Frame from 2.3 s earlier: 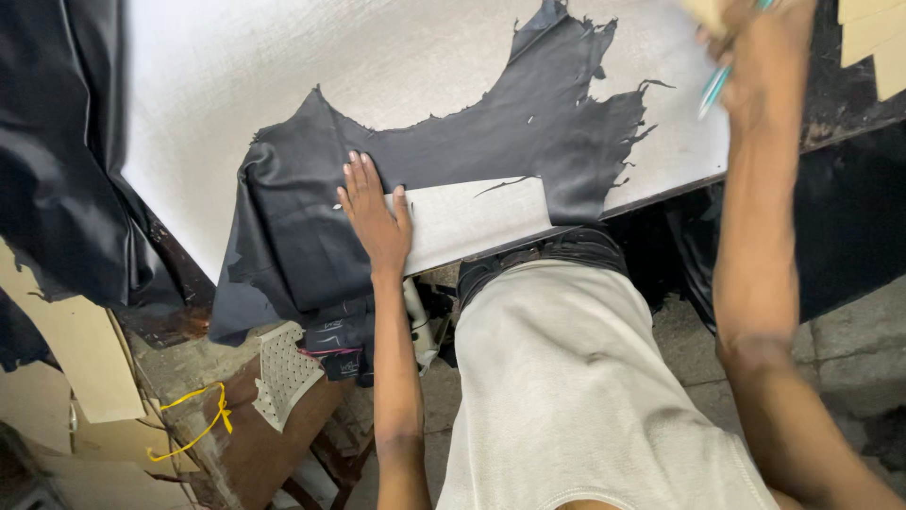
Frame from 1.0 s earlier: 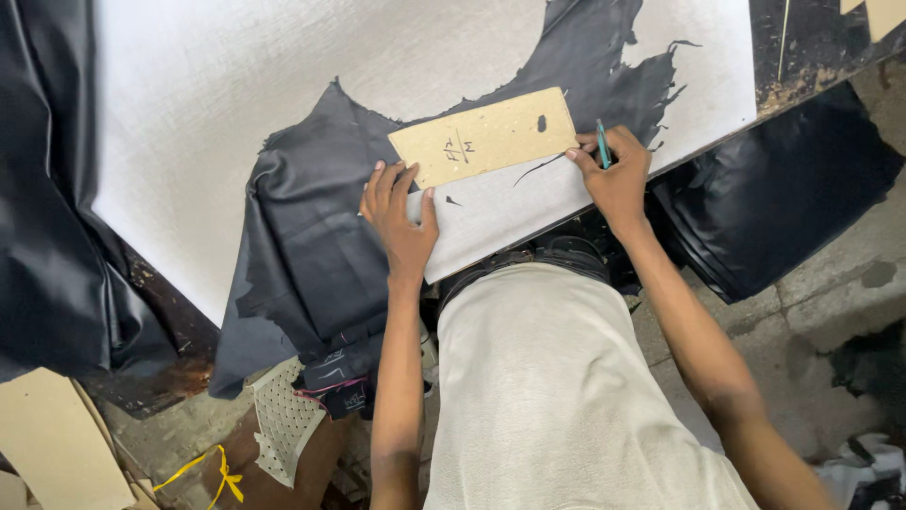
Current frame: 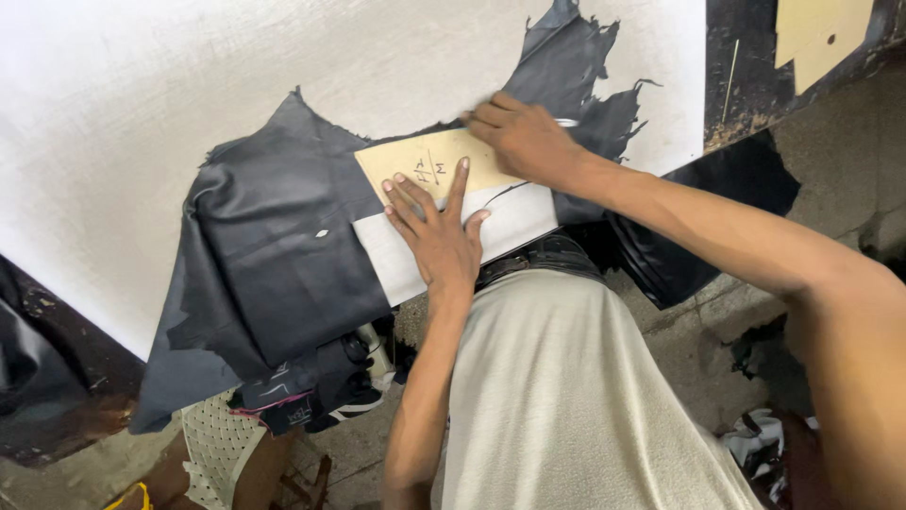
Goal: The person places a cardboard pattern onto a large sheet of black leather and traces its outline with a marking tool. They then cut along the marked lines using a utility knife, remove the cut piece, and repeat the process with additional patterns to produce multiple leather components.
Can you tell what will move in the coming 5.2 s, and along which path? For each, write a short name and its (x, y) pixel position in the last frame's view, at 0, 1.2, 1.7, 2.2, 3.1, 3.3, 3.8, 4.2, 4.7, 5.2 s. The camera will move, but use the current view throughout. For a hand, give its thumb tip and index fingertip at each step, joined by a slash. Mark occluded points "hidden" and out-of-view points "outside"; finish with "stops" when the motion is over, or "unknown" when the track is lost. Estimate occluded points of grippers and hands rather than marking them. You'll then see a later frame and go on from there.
teal utility knife: (545, 122) (554, 227) (401, 158) (439, 217) (700, 29) (688, 25) (660, 14) (490, 186) (587, 204) (606, 161)
small rectangular cardboard pattern: (442, 164) (497, 163) (487, 164) (470, 155) (510, 223) (520, 204) (532, 218) (532, 218) (532, 218) (563, 201)
rectangular black leather panel: hidden hidden hidden hidden (496, 164) (496, 164) (507, 149) (516, 153) (582, 214) hidden
rectangular black leather panel: hidden hidden hidden hidden hidden hidden outside (505, 145) (562, 210) hidden
left hand: (489, 208)/(464, 159) (436, 152)/(502, 140) (421, 139)/(485, 122) (431, 139)/(494, 110) (508, 236)/(504, 202) (450, 199)/(413, 196) (451, 176)/(414, 179) (420, 186)/(410, 177) (515, 242)/(520, 223) (549, 240)/(511, 197)
right hand: (493, 148)/(464, 119) (546, 223)/(554, 205) (404, 180)/(404, 149) (440, 235)/(417, 204) (693, 35)/(696, 8) unknown

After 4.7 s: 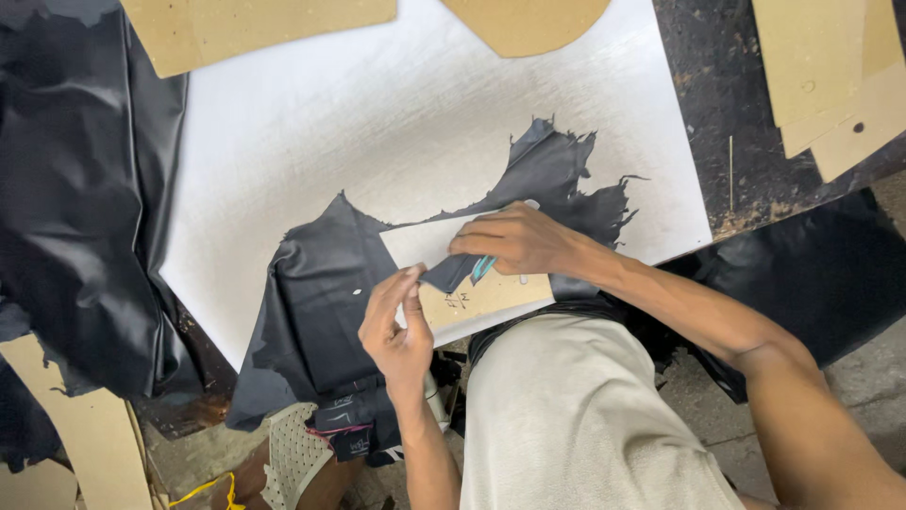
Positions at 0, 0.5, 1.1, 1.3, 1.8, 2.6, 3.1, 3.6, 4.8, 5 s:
teal utility knife: (483, 266) (521, 233) (559, 201) (494, 259) (422, 339) (462, 237) (689, 332) (809, 355) (722, 135) (721, 128)
small rectangular cardboard pattern: (484, 295) (510, 267) (485, 267) (376, 305) outside hidden hidden hidden hidden hidden
ragged black leather offcut: hidden hidden hidden hidden hidden (609, 243) (678, 222) (732, 331) (549, 245) (539, 254)
left hand: (411, 291)/(412, 276) (501, 300)/(461, 259) (456, 295)/(435, 285) (366, 358)/(362, 352) outside (422, 287)/(405, 253) (491, 234)/(484, 209) (648, 329)/(631, 327) (664, 285)/(654, 230) (536, 277)/(540, 240)

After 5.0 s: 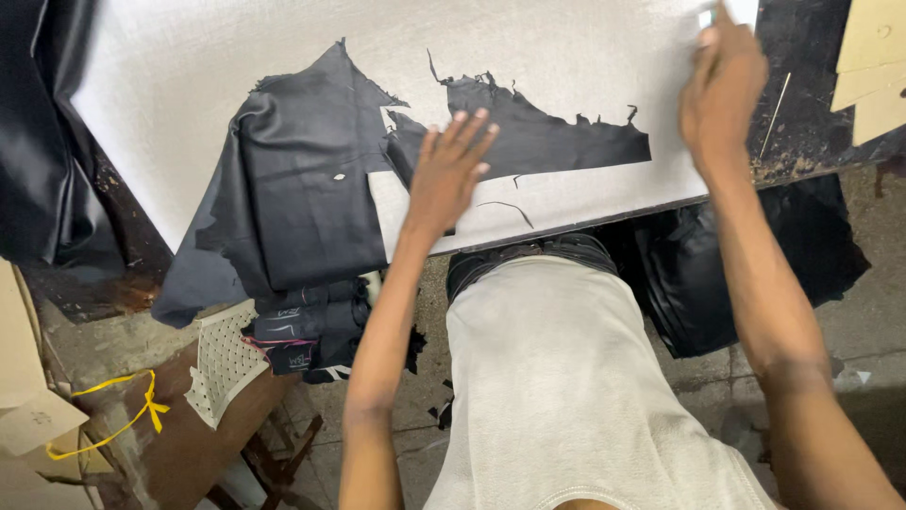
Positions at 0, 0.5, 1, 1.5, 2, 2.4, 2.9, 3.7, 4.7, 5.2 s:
teal utility knife: (706, 20) (517, 138) (597, 142) (529, 166) (456, 137) (506, 167) (602, 178) (599, 142) (725, 127) outside
ragged black leather offcut: (503, 139) (478, 121) (478, 121) (478, 121) (478, 121) (478, 121) (478, 121) (478, 121) (473, 87) (441, 102)
narrow black leather strip: hidden hidden hidden hidden hidden (519, 140) (519, 140) (519, 140) (645, 141) outside
left hand: (494, 167)/(506, 126) (433, 156)/(439, 118) (432, 144)/(442, 114) (433, 136)/(445, 96) (448, 120)/(453, 83) (446, 176)/(455, 142) (454, 174)/(461, 151) (569, 153)/(591, 123) (542, 120)/(540, 104) (450, 103)/(438, 94)
right hand: (701, 46)/(698, 21) (474, 151)/(448, 127) (557, 151)/(534, 127) (527, 162)/(527, 142) (455, 154)/(459, 130) (486, 172)/(469, 148) (565, 187)/(541, 162) (600, 144)/(609, 127) (716, 114)/(714, 128) outside

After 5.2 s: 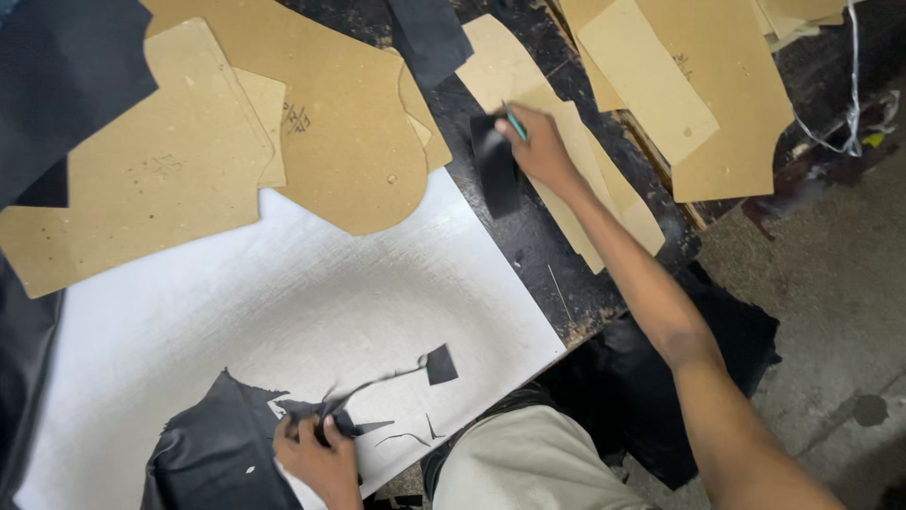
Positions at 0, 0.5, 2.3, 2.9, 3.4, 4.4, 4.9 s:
teal utility knife: (515, 123) (467, 20) (413, 256) (531, 318) (523, 370) (512, 402) (523, 408)
large black leather sheet: (215, 453) (215, 453) (311, 371) (358, 352) (357, 358) (335, 404) (347, 394)
ragged black leather offcut: (333, 414) (353, 478) hidden hidden hidden hidden hidden
narrow black leather strip: (494, 166) (420, 20) hidden hidden hidden hidden hidden
left hand: (332, 420)/(320, 419) (364, 488)/(353, 491) (118, 464)/(95, 445) (251, 477)/(209, 489) (245, 463)/(228, 471) outside outside
right hand: (499, 123)/(505, 121) outside (392, 258)/(391, 243) (494, 318)/(524, 314) (501, 332)/(523, 356) (487, 381)/(499, 375) (498, 400)/(508, 393)

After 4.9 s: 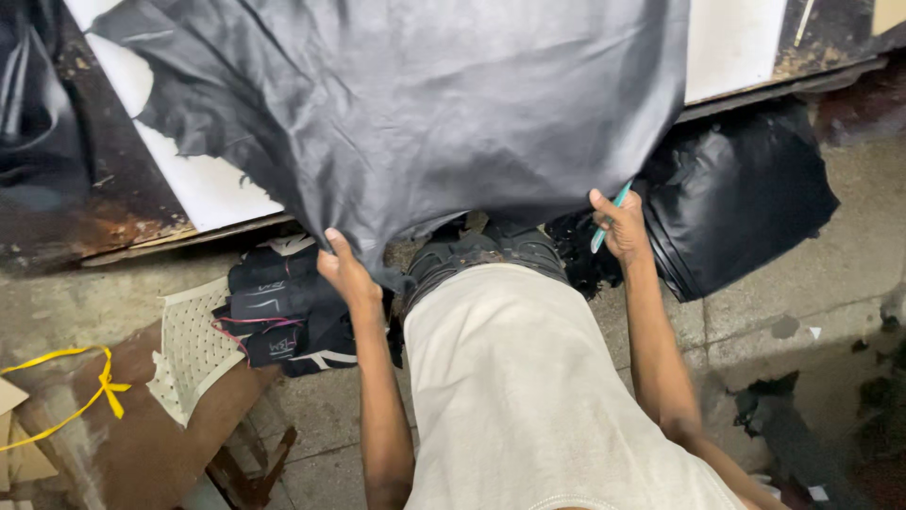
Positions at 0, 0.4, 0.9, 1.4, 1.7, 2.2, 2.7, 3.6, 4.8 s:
teal utility knife: (612, 215) (639, 221) (644, 221) (651, 242) (660, 267) (740, 249) outside (721, 25) (773, 44)
large black leather sheet: (439, 106) (411, 108) (412, 110) (466, 137) (508, 136) (567, 168) (465, 139) (469, 76) (456, 111)
left hand: (331, 230)/(343, 221) (320, 224)/(329, 211) (333, 231)/(342, 224) (406, 283)/(390, 297) (489, 90)/(483, 100) (529, 98)/(498, 100) (235, 201)/(222, 174) (267, 114)/(246, 107) (696, 4)/outside
right hand: (591, 196)/(603, 195) (614, 204)/(625, 202) (620, 199)/(632, 217) (634, 234)/(637, 253) (652, 237)/(647, 255) (733, 218)/(724, 234) outside (683, 21)/(705, 20) (764, 22)/(767, 5)

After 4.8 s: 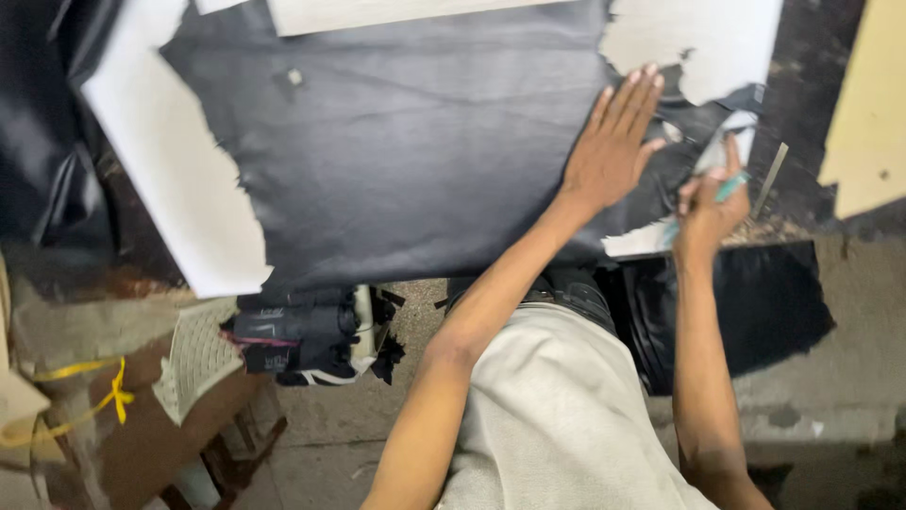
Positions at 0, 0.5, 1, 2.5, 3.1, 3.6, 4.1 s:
teal utility knife: (725, 191) (432, 180) (289, 12) (327, 100) (420, 114) (497, 52) outside
large black leather sheet: (432, 149) (477, 118) (477, 118) (406, 108) (380, 142) stops
left hand: (655, 139)/(642, 78) (283, 206)/(238, 190) (281, 200)/(240, 185) (270, 159)/(267, 167) (413, 227)/(407, 178) unknown
right hand: (717, 174)/(733, 144) (407, 194)/(423, 143) (269, 69)/outside (331, 77)/(318, 48) (390, 95)/(393, 102) outside/(466, 8) outside

